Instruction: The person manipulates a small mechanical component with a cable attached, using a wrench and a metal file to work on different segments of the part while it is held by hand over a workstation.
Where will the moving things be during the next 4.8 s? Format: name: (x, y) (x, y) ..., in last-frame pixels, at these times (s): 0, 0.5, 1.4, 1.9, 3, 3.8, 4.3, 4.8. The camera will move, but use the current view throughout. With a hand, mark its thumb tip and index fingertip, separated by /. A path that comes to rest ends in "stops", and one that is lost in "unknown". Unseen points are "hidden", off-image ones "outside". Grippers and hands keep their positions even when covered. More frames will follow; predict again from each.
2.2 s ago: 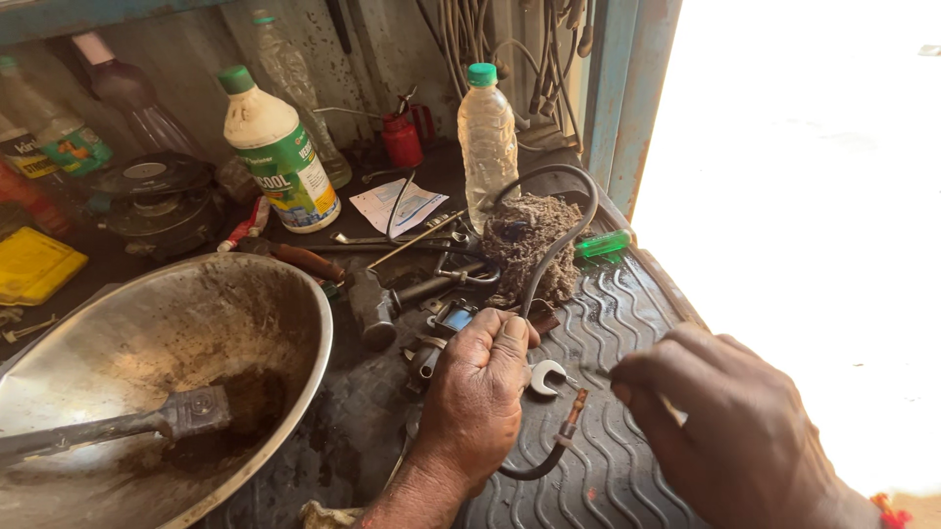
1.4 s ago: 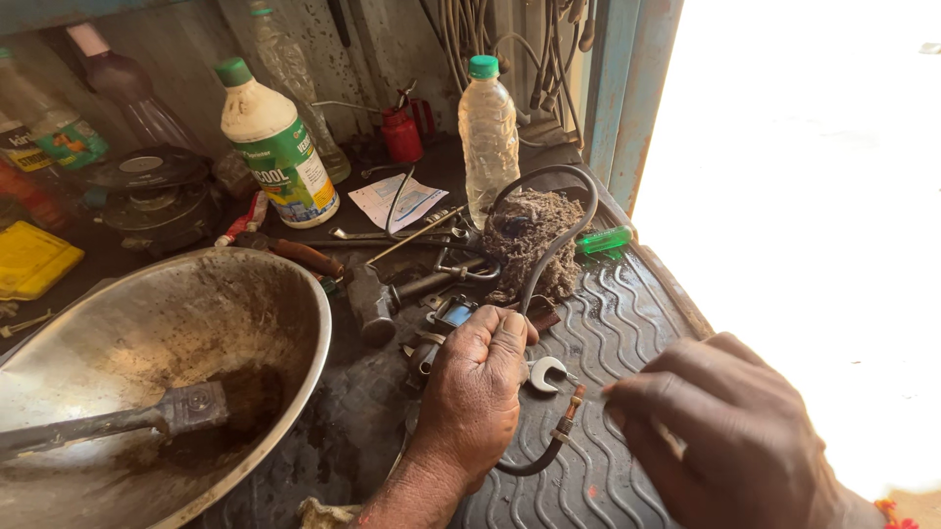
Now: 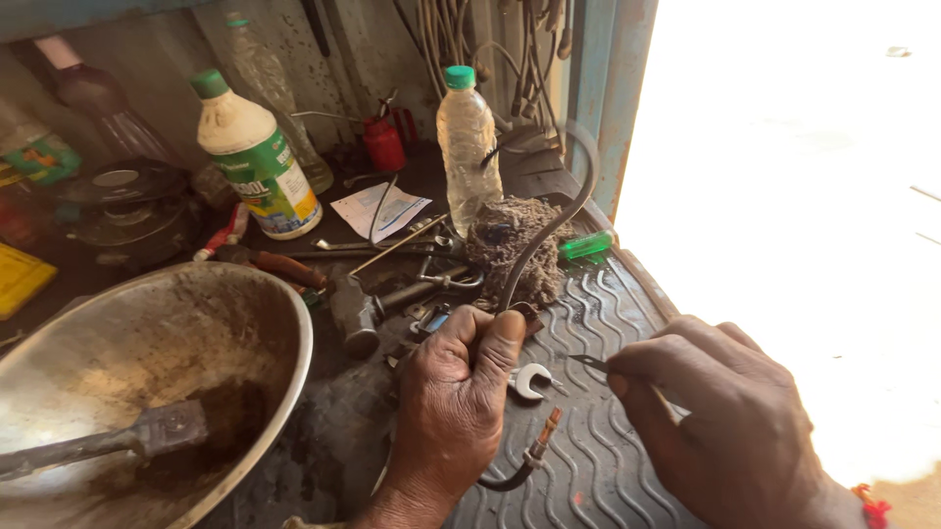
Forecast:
bent black pipe with copper tip: (529, 251) (499, 273) (588, 404) (620, 379) (579, 428) (568, 436) (588, 389) (558, 405)
flat metal blade (file): (594, 363) (595, 397) (589, 328) (613, 306) (563, 345) (564, 360) (594, 323) (565, 356)
left hand: (512, 321)/(505, 361) (493, 316)/(530, 356) (535, 367)/(570, 397) (548, 404)/(577, 403) (523, 377)/(544, 396) (534, 379)/(552, 396) (540, 366)/(555, 363) (534, 376)/(551, 377)
right hand: (618, 379)/(623, 374) (609, 414)/(623, 398) (618, 330)/(618, 316) (634, 313)/(650, 312) (580, 372)/(579, 348) (578, 383)/(567, 355) (598, 335)/(608, 305) (579, 379)/(580, 346)

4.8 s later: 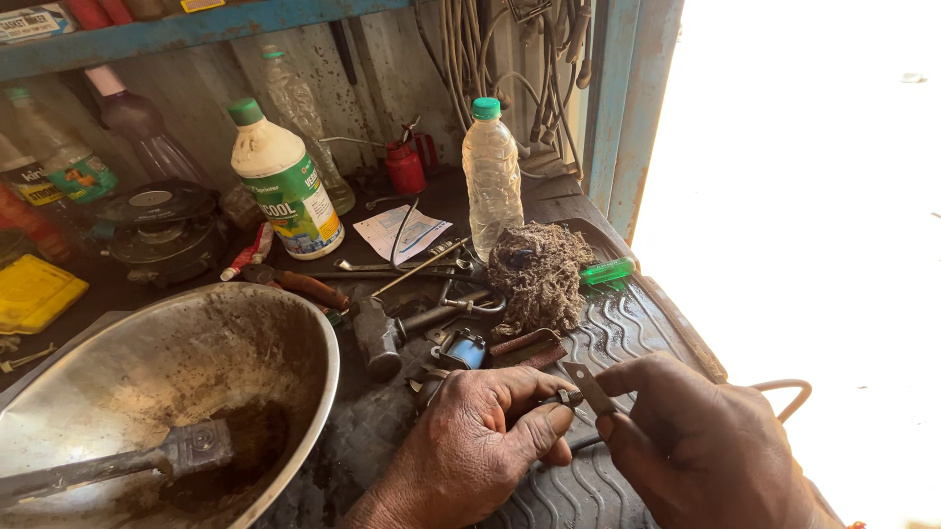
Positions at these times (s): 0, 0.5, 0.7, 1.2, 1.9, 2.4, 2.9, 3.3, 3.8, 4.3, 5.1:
bent black pipe with copper tip: (588, 442) (583, 445) (595, 431) (639, 426) (635, 427) (637, 427) (623, 434) (642, 429) (661, 423) (619, 434) (594, 436)
flat metal blade (file): (593, 391) (587, 391) (601, 380) (613, 386) (602, 439) (609, 440) (601, 451) (601, 424) (602, 395) (598, 440) (607, 440)
left hand: (564, 413)/(580, 413) (564, 410)/(574, 422) (576, 406)/(580, 423) (577, 442)/(570, 425) (577, 445)/(576, 427) (578, 447)/(574, 429) (575, 444)/(574, 423) (580, 454)/(576, 433) (583, 456)/(579, 437) (581, 454)/(583, 434) (583, 457)/(579, 440)
right hand: (607, 415)/(607, 381) (601, 419)/(604, 390) (612, 398)/(613, 372) (633, 391)/(622, 368) (612, 420)/(587, 416) (605, 426)/(593, 411) (608, 439)/(587, 427) (596, 403)/(578, 399) (602, 375)/(586, 371) (598, 422)/(587, 407) (609, 420)/(603, 416)

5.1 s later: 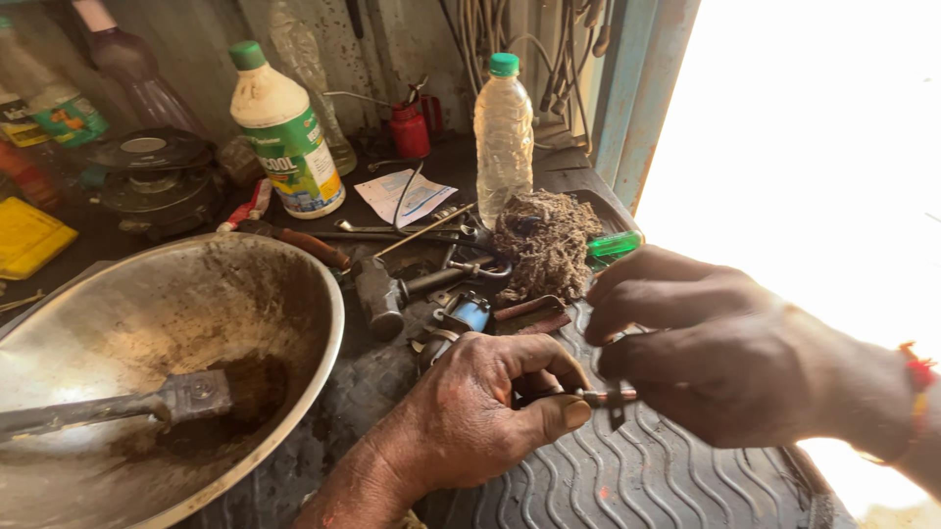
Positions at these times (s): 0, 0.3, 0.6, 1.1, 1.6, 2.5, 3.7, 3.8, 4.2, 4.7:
bent black pipe with copper tip: (600, 397) (663, 389) (620, 393) (628, 396) (578, 388) (586, 392) (679, 362) (681, 364) (680, 336) (604, 356)
flat metal blade (file): (615, 400) (649, 381) (644, 404) (675, 429) (606, 464) (621, 464) hidden hidden (683, 380) (612, 330)
left hand: (588, 416)/(583, 401) (585, 417)/(581, 405) (580, 419)/(579, 402) (589, 479)/(590, 447) (575, 489)/(575, 455) (575, 487)/(575, 457) (582, 466)/(575, 437) (588, 435)/(577, 420) (577, 384)/(579, 377) (570, 363)/(572, 362)
right hand: (617, 380)/(612, 375) (637, 377)/(638, 361) (627, 382)/(619, 377) (649, 408)/(646, 415) (622, 451)/(598, 441) (611, 418)/(615, 439) (678, 486)/(673, 474) (687, 506)/(677, 490) (700, 389)/(699, 368) (633, 350)/(629, 337)

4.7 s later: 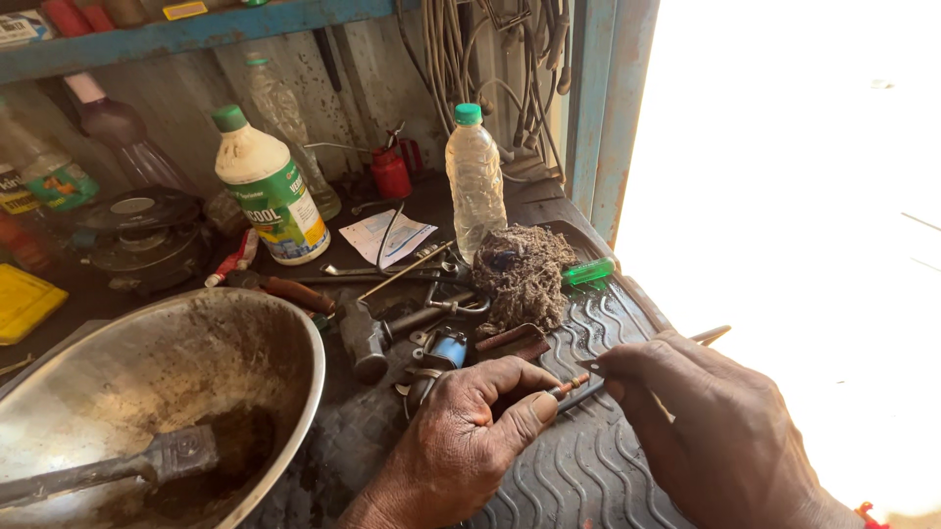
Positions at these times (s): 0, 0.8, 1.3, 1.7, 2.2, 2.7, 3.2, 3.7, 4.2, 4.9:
bent black pipe with copper tip: (585, 392) (665, 335) (659, 343) (583, 394) (661, 337) (647, 337) (641, 337) (636, 341) (632, 346) (595, 446)
flat metal blade (file): (591, 366) (587, 376) (584, 395) (598, 367) (583, 374) (582, 380) (583, 376) (586, 381) (580, 392) (592, 372)
left hand: (552, 401)/(556, 399) (546, 392)/(549, 377) (553, 391)/(553, 386) (550, 389)/(553, 376) (550, 389)/(555, 376) (554, 392)/(563, 374) (556, 394)/(549, 402) (565, 403)/(555, 411) (565, 400)/(558, 409) (544, 378)/(547, 391)
right hand: (612, 385)/(608, 372) (604, 395)/(609, 384) (591, 407)/(595, 400) (612, 378)/(616, 376) (594, 386)/(599, 376) (596, 392)/(598, 385) (605, 396)/(604, 383) (600, 398)/(603, 391) (584, 407)/(587, 398) (611, 391)/(613, 384)

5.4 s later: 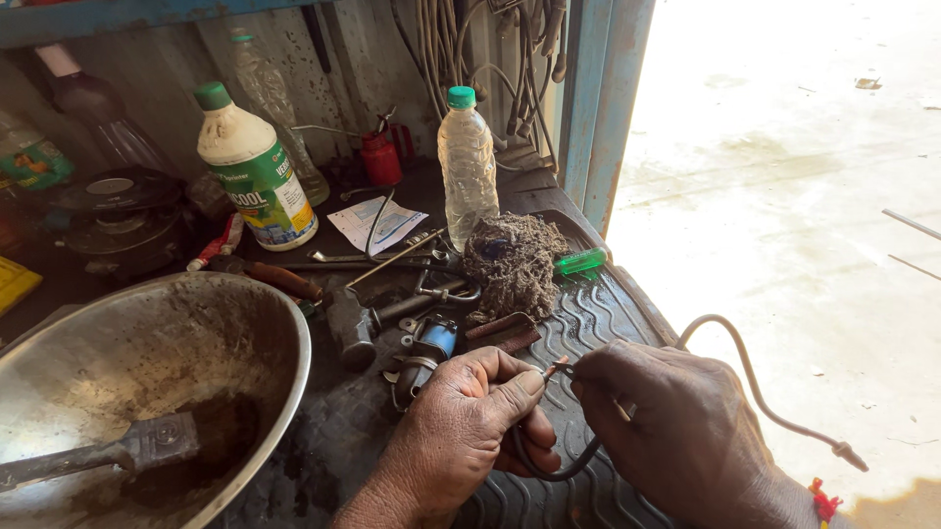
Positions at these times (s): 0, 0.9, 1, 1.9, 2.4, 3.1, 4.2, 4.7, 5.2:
bent black pipe with copper tip: (585, 456) (590, 466) (591, 467) (585, 473) (579, 475) (607, 428) (588, 317) (568, 245) (585, 254)
flat metal blade (file): (569, 372) (565, 377) (563, 378) (557, 388) (552, 381) (597, 347) hidden (549, 489) (549, 489)
left hand: (535, 368)/(540, 391) (535, 366)/(542, 391) (533, 366)/(539, 388) (533, 370)/(537, 388) (532, 379)/(536, 393) (549, 425)/(533, 398) (481, 332)/(499, 361) (430, 300)/(463, 327) (439, 308)/(472, 334)
right hand: (582, 386)/(583, 377) (587, 397)/(590, 392) (592, 402)/(590, 390) (568, 403)/(578, 402) (560, 402)/(562, 389) (600, 360)/(610, 350) (609, 390)/(603, 381) (508, 399)/(487, 343) (506, 375)/(484, 359)

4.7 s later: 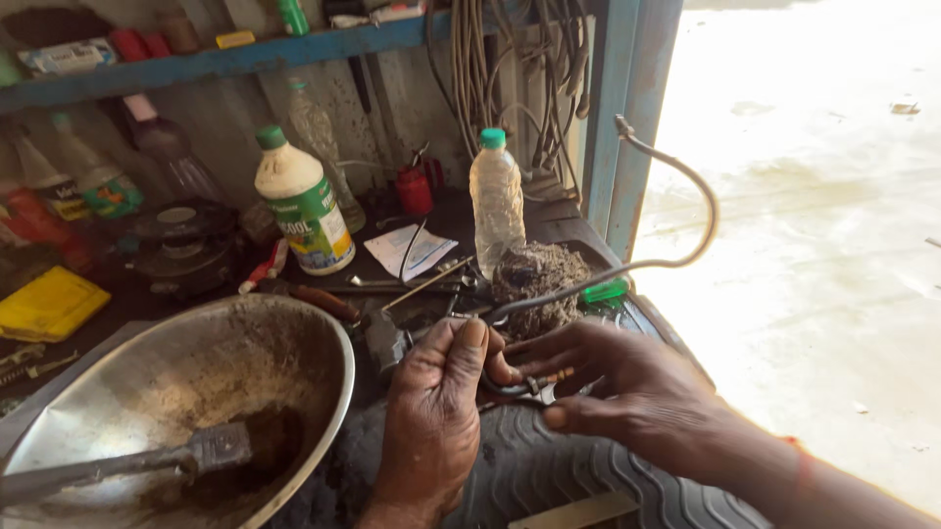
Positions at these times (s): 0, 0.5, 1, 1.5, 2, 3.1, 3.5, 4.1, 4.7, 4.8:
bent black pipe with copper tip: (603, 276) (619, 284) (634, 290) (618, 274) (617, 278) (619, 290) (622, 288) (623, 293) (629, 315) (643, 340)
left hand: (473, 325)/(503, 350) (482, 332)/(511, 357) (482, 328)/(509, 361) (470, 323)/(499, 349) (473, 322)/(502, 351) (473, 322)/(503, 353) (473, 320)/(502, 347) (484, 328)/(513, 352) (499, 330)/(521, 357) (501, 334)/(520, 368)
right hand: (546, 419)/(526, 366) (542, 397)/(521, 382) (552, 410)/(548, 389) (550, 421)/(534, 367) (537, 420)/(526, 379) (536, 413)/(525, 384) (586, 332)/(536, 377) (536, 389)/(524, 387) (528, 420)/(553, 431) (522, 440)/(541, 418)

